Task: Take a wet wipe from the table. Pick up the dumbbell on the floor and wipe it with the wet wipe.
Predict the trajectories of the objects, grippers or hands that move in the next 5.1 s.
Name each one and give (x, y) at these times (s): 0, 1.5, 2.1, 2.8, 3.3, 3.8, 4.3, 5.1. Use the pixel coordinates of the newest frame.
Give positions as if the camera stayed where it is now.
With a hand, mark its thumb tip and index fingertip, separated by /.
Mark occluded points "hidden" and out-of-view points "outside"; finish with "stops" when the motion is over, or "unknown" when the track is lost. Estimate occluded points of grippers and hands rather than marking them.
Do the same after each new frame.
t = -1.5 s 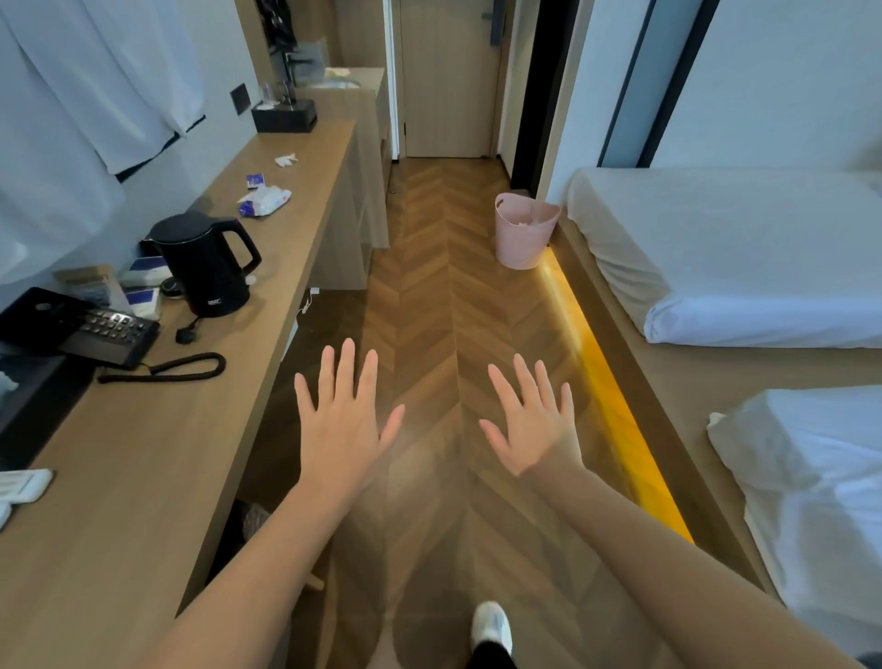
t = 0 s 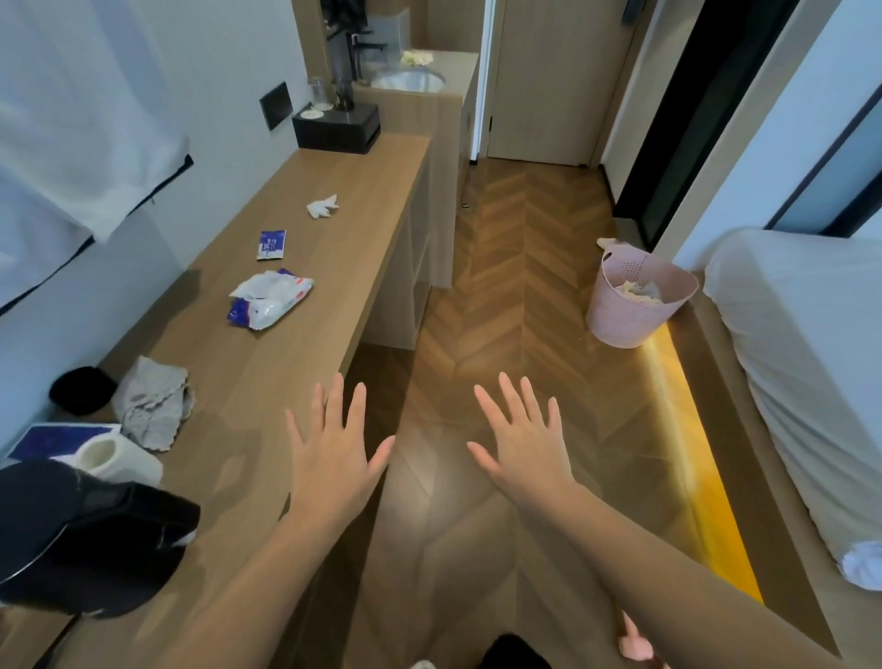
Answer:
white wet wipe: hidden hidden (267, 283) (294, 262) (373, 270) (510, 329) (630, 430) (806, 583)
left hand: (392, 435)/(358, 391) (267, 281)/(238, 283) (260, 304)/(255, 300) (272, 262)/(280, 265) (348, 256)/(357, 261) (505, 294)/(497, 310) (634, 417)/(631, 416) (795, 547)/(788, 550)
right hand: (472, 437)/(478, 380) (291, 273)/(283, 257) (275, 279)/(275, 278) (293, 251)/(290, 258) (385, 254)/(380, 263) (528, 335)/(520, 329) (680, 446)/(662, 444) outside/(865, 620)

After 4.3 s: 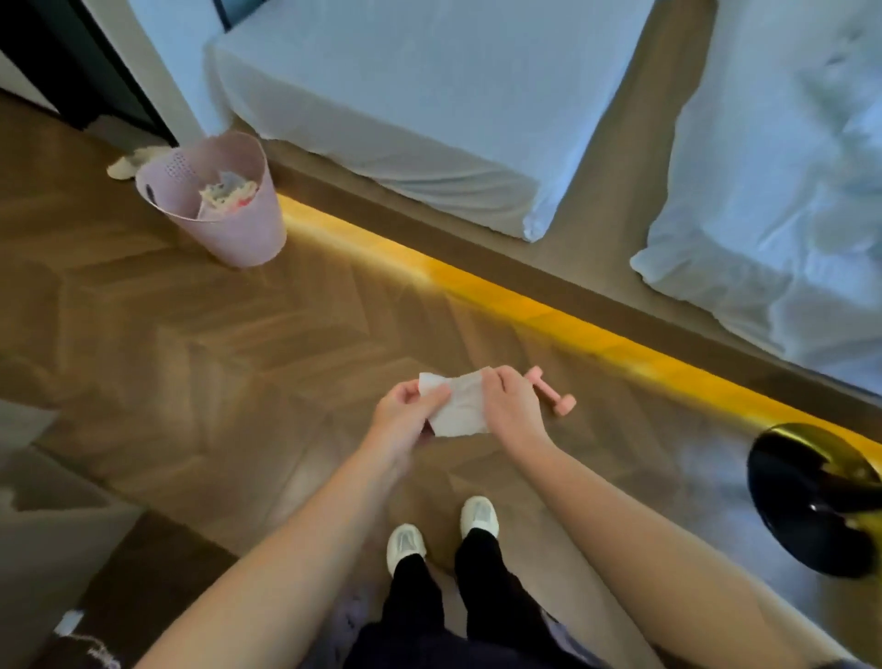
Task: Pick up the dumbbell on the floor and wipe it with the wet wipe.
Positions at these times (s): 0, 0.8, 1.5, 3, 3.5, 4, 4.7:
white wet wipe: (458, 404) (615, 338) (554, 219) (480, 338) (485, 383) (539, 339) (573, 349)
left hand: (446, 392)/(441, 391) (592, 326)/(590, 331) (516, 209)/(513, 211) (464, 354)/(471, 348) (485, 405)/(483, 403) (548, 354)/(538, 343) (583, 363)/(583, 349)
right hand: (496, 367)/(484, 380) (658, 312)/(642, 317) (572, 181)/(557, 191) (444, 331)/(465, 350) (464, 385)/(475, 379) (525, 345)/(531, 339) (554, 347)/(569, 340)

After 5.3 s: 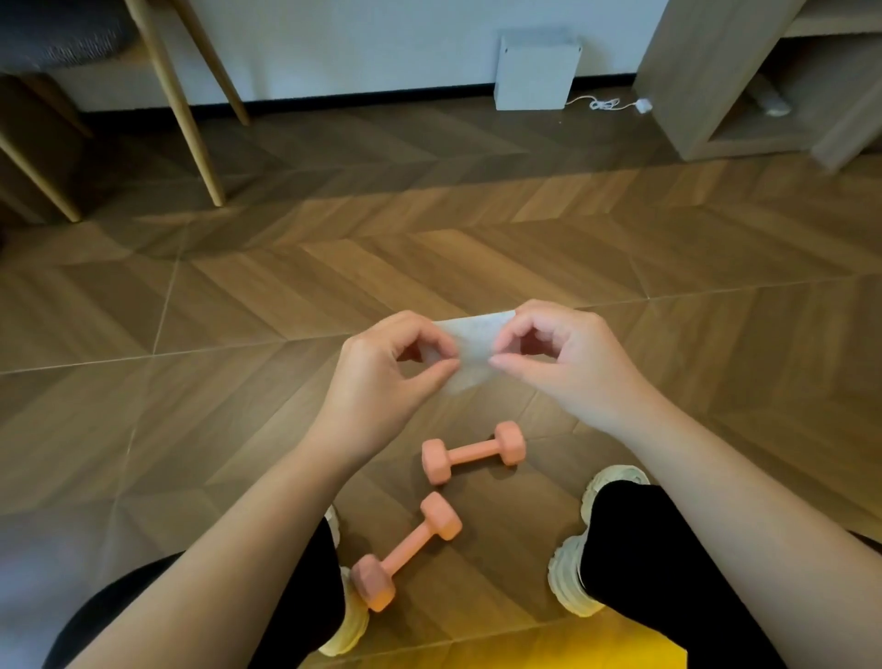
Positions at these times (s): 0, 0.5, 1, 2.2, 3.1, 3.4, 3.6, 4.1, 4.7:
white wet wipe: (473, 346) (483, 352) (494, 388) (531, 354) (502, 263) (514, 275) (502, 294) (514, 296) (504, 278)
pink dumbbell: (474, 451) (474, 451) (474, 451) (462, 392) (420, 348) (422, 351) (422, 355) (428, 357) (446, 373)
left hand: (449, 359)/(453, 358) (459, 370)/(472, 342) (477, 395)/(488, 375) (499, 396)/(482, 386) (505, 340)/(468, 325) (504, 339)/(472, 329) (500, 334)/(473, 329) (505, 330)/(474, 336) (500, 319)/(480, 350)
right hand: (494, 360)/(496, 358) (494, 359)/(482, 343) (500, 383)/(492, 382) (538, 358)/(531, 364) (519, 278)/(487, 281) (529, 290)/(499, 302) (526, 308)/(489, 287) (532, 312)/(495, 292) (526, 296)/(488, 298)

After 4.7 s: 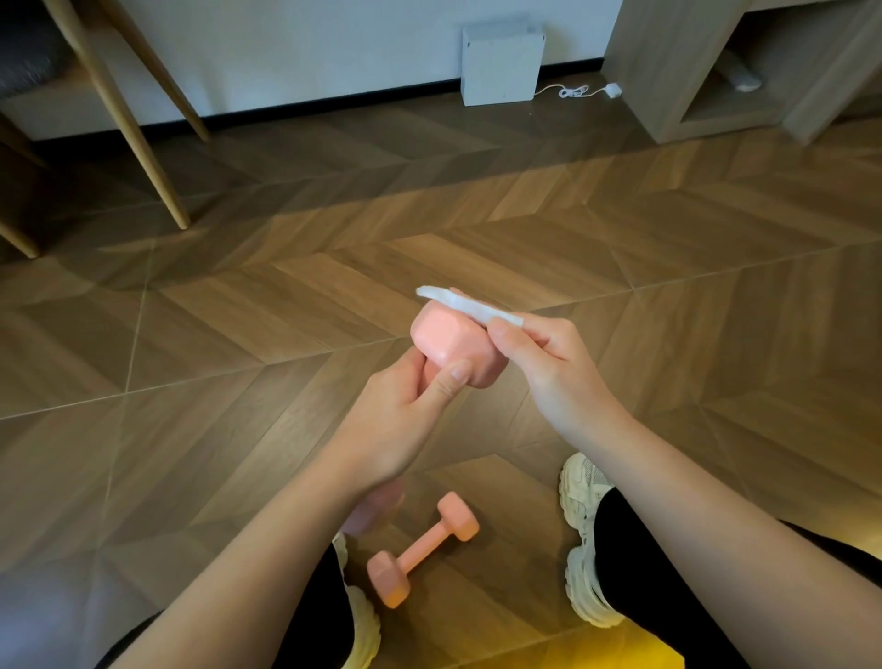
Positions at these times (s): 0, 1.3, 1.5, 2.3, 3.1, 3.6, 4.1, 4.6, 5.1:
white wet wipe: (469, 306) (489, 326) (497, 309) (482, 318) (513, 313) (481, 317) (495, 331) (461, 336) (537, 388)
pink dumbbell: (411, 421) (414, 415) (418, 407) (420, 425) (421, 398) (404, 402) (399, 408) (388, 396) (421, 363)
left hand: (466, 355)/(450, 385) (479, 387)/(469, 384) (490, 391)/(475, 386) (478, 371)/(461, 394) (464, 346)/(450, 374) (484, 408)/(463, 388) (440, 334)/(433, 371) (480, 423)/(445, 382) (440, 359)/(432, 416)
right hand: (494, 325)/(454, 328) (512, 343)/(472, 320) (516, 326)/(478, 329) (506, 334)/(470, 355) (520, 314)/(502, 355) (506, 325)/(471, 328) (516, 343)/(466, 331) (464, 379)/(448, 337) (490, 350)/(485, 352)

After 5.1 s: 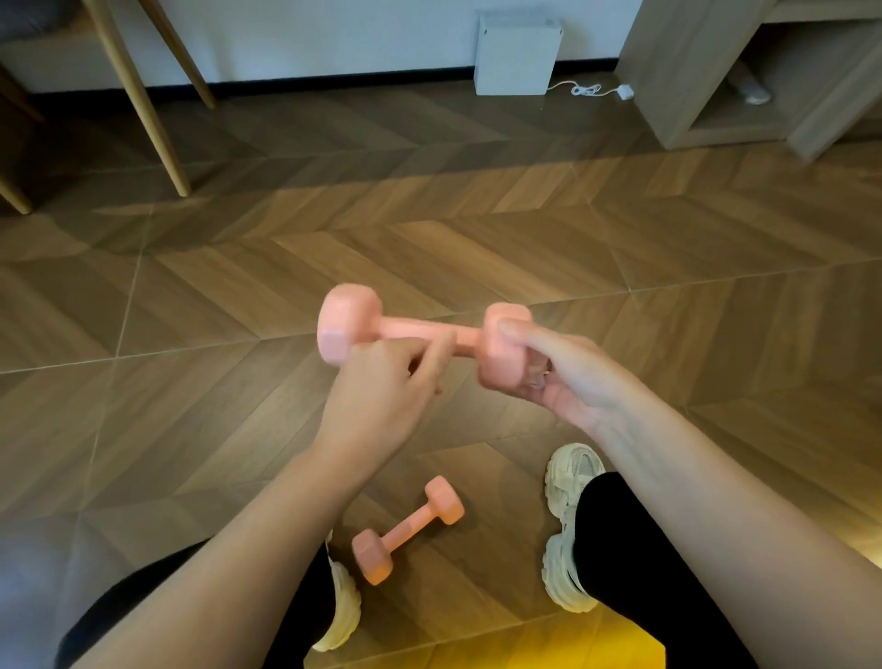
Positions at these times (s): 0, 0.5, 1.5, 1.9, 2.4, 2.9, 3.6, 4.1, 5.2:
white wet wipe: (537, 370) (494, 370) (449, 330) (449, 328) (427, 362) (422, 364) (440, 352) (444, 347) (462, 348)
pink dumbbell: (427, 337) (367, 310) (342, 320) stops
left hand: (446, 334)/(434, 390) (368, 242)/(385, 264) (351, 268)/(329, 300) (345, 264)/(324, 296) (330, 276)/(313, 304) (329, 273)/(312, 304) (336, 271)/(319, 299) (346, 274)/(327, 303) (335, 268)/(318, 300)
right hand: (495, 330)/(489, 332) (467, 323)/(446, 316) (431, 325)/(403, 338) (420, 321)/(401, 332) (403, 383)/(407, 324) (392, 392)/(406, 334) (413, 366)/(412, 327) (411, 341)/(414, 328) (428, 345)/(402, 346)

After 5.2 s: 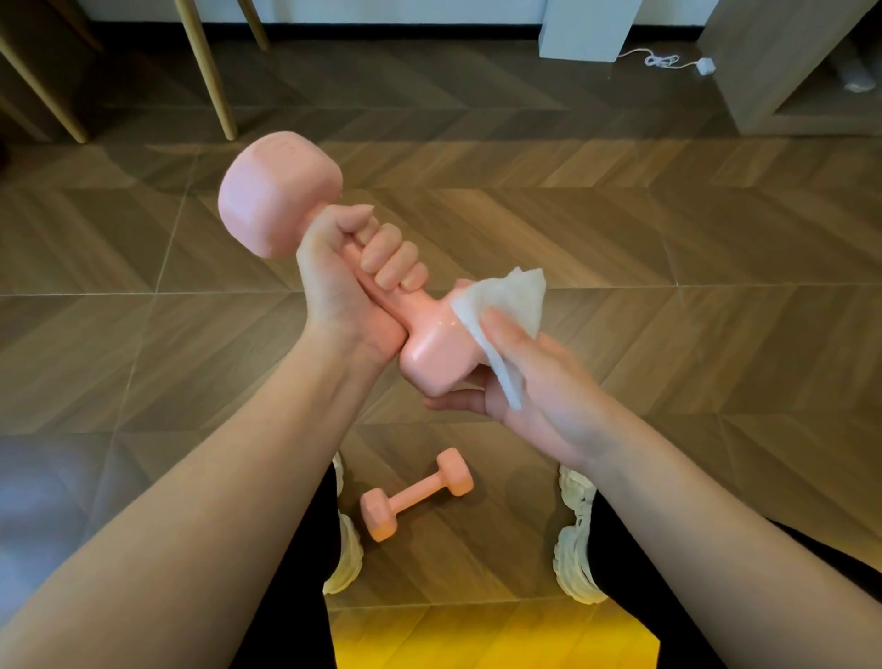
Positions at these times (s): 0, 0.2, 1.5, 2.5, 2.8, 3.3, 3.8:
white wet wipe: (502, 317) (465, 335) (455, 337) (456, 335) (499, 318) (472, 320) (474, 325)
left hand: (377, 218)/(356, 248) (387, 222)/(363, 254) (377, 231)/(363, 258) (383, 228)/(366, 256) (382, 221)/(368, 248) (383, 226)/(366, 252) (389, 207)/(379, 242)
right hand: (466, 309)/(437, 308) (436, 334)/(443, 298) (411, 360)/(456, 289) (434, 353)/(445, 292) (470, 307)/(451, 293) (443, 321)/(454, 287) (443, 329)/(465, 285)

